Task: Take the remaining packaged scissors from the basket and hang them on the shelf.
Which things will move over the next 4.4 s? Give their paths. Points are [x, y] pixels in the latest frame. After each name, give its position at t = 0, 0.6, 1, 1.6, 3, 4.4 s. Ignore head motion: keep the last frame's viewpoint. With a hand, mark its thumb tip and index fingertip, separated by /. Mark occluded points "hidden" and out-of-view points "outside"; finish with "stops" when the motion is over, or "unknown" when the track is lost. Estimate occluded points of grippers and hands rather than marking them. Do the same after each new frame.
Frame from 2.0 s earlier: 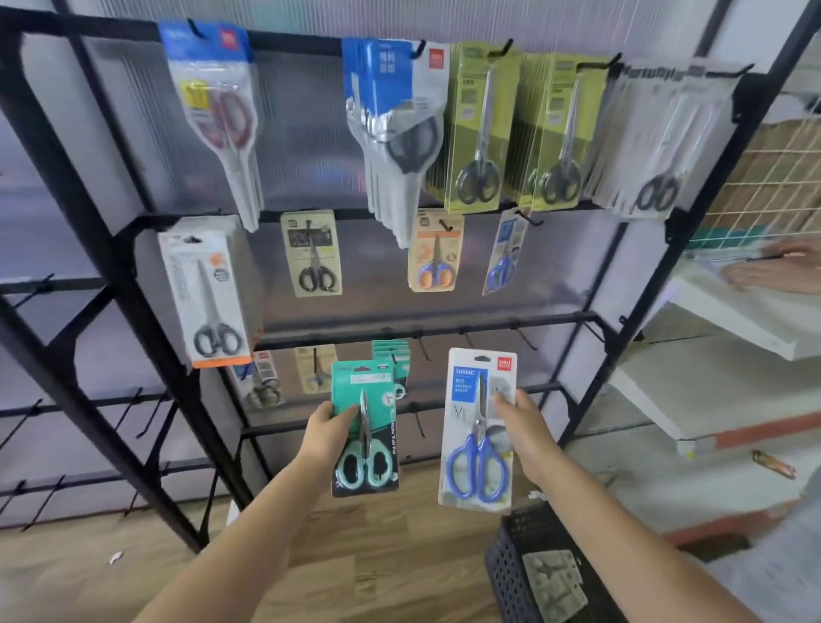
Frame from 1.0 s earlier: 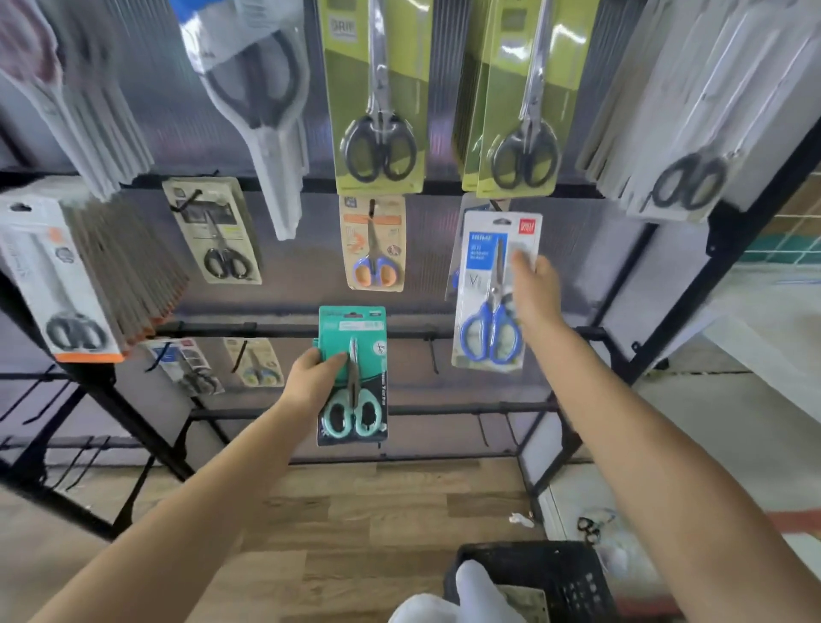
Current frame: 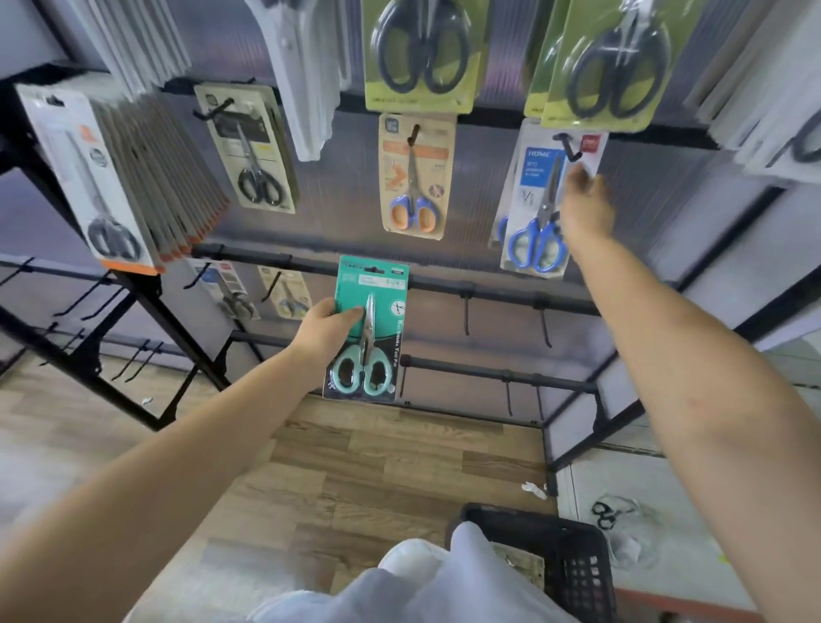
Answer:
mint scissors in teal pack: [367, 330] [350, 364] [288, 398] [321, 384] [362, 321] [363, 327]
left hand: [358, 307]/[358, 305] [334, 341]/[337, 340] [257, 390]/[252, 396] [288, 378]/[275, 390] [334, 330]/[336, 329] outside/[572, 617]
right hand: [583, 165]/[586, 178] [380, 289]/[397, 266] [294, 344]/[304, 342] [332, 340]/[335, 335] [381, 306]/[380, 300] outside

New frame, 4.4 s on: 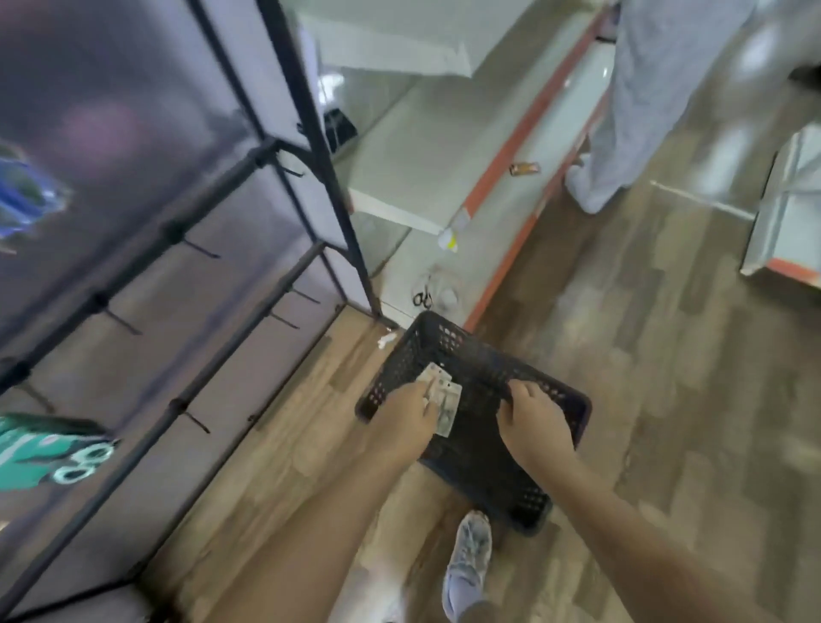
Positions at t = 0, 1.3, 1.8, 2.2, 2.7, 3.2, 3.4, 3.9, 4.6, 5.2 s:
light blue scissors in cream pack: [445, 407] [441, 407] [453, 419] [464, 398] [364, 207] [298, 468] [300, 506] outside outside outside
light blue scissors in cream pack: [431, 382] [429, 386] [429, 393] [422, 381] [244, 279] [155, 616] outside outside outside outside
left hand: [434, 392]/[427, 384] [430, 391]/[413, 380] [425, 391]/[426, 390] [415, 378]/[419, 375] [225, 283]/[229, 287] outside outside outside outside outside
right hand: [502, 395]/[508, 377] [432, 410]/[455, 402] [456, 417]/[460, 417] [474, 390]/[469, 390] [379, 179]/[361, 183] [297, 451]/[300, 460] [297, 489]/[304, 494] outside outside outside

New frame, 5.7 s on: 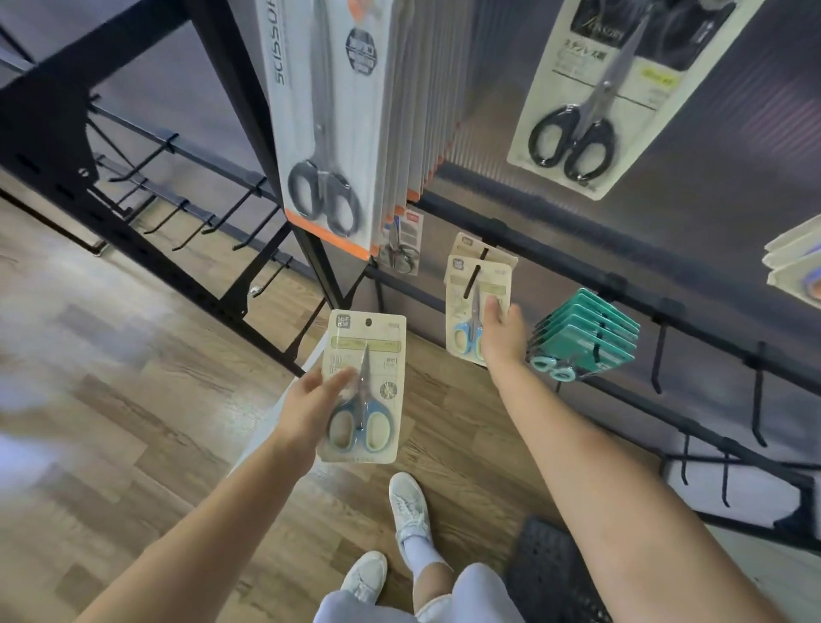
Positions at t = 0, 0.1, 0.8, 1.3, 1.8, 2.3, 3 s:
light blue scissors in cream pack: [477, 310] [480, 302] [475, 269] stops
light blue scissors in cream pack: [362, 387] [362, 386] [409, 397] [454, 401] [439, 354] [449, 335] [468, 288]
left hand: [351, 373]/[359, 370] [350, 373]/[358, 370] [396, 377]/[396, 384] [433, 401]/[419, 413] [415, 349]/[404, 359] [425, 331]/[418, 341] [439, 279]/[436, 266]
right hand: [494, 296]/[490, 312] [497, 291]/[495, 306] [459, 323]/[457, 303] [493, 340]/[486, 338] [480, 303]/[474, 298] [486, 288]/[480, 284] [498, 314]/[492, 268]

